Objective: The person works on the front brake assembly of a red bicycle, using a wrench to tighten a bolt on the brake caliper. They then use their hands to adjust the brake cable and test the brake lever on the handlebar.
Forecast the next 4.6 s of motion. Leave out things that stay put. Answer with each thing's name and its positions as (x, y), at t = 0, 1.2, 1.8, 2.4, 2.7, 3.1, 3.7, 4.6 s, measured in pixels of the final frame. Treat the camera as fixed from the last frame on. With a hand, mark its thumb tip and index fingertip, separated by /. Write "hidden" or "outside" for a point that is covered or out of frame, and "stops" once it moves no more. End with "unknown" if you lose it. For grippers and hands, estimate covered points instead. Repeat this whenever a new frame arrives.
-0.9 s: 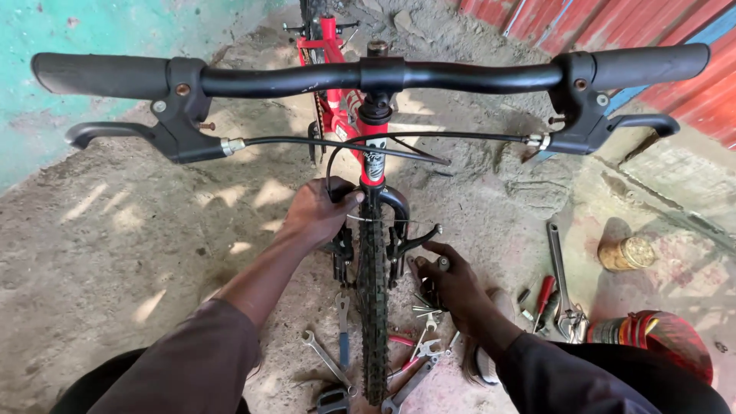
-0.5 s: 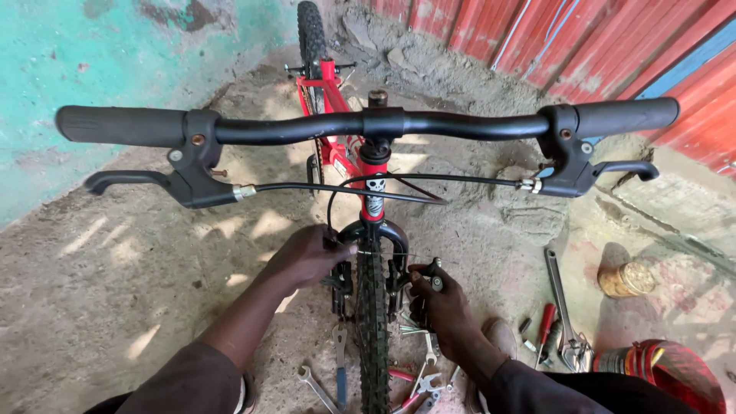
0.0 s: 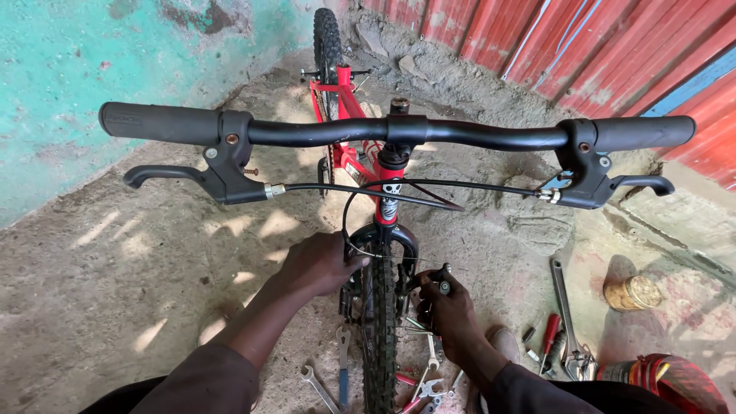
folding hex key set: (427, 310) (423, 304) (424, 315) (429, 327) (429, 324) (423, 329) (425, 318) (426, 319)
black brake arm with cable bolt: (404, 279) hidden (423, 277) stops
black brake arm with cable holder: (348, 287) (326, 278) stops
black front brake cable: (345, 216) (319, 230) stops
left hand: (361, 257)/(338, 262) (396, 296)/(401, 286) (413, 299)/(411, 285) (407, 307)/(401, 302) (418, 325)/(413, 304) (414, 319)/(415, 294) (410, 316)/(405, 299) (394, 311)/(403, 308)
right hand: (424, 277)/(416, 278) (420, 277)/(414, 275) (417, 283)/(417, 283) (442, 301)/(427, 302) (439, 294)/(423, 298) (430, 303)/(413, 299) (438, 292)/(424, 288) (434, 302)/(414, 310)

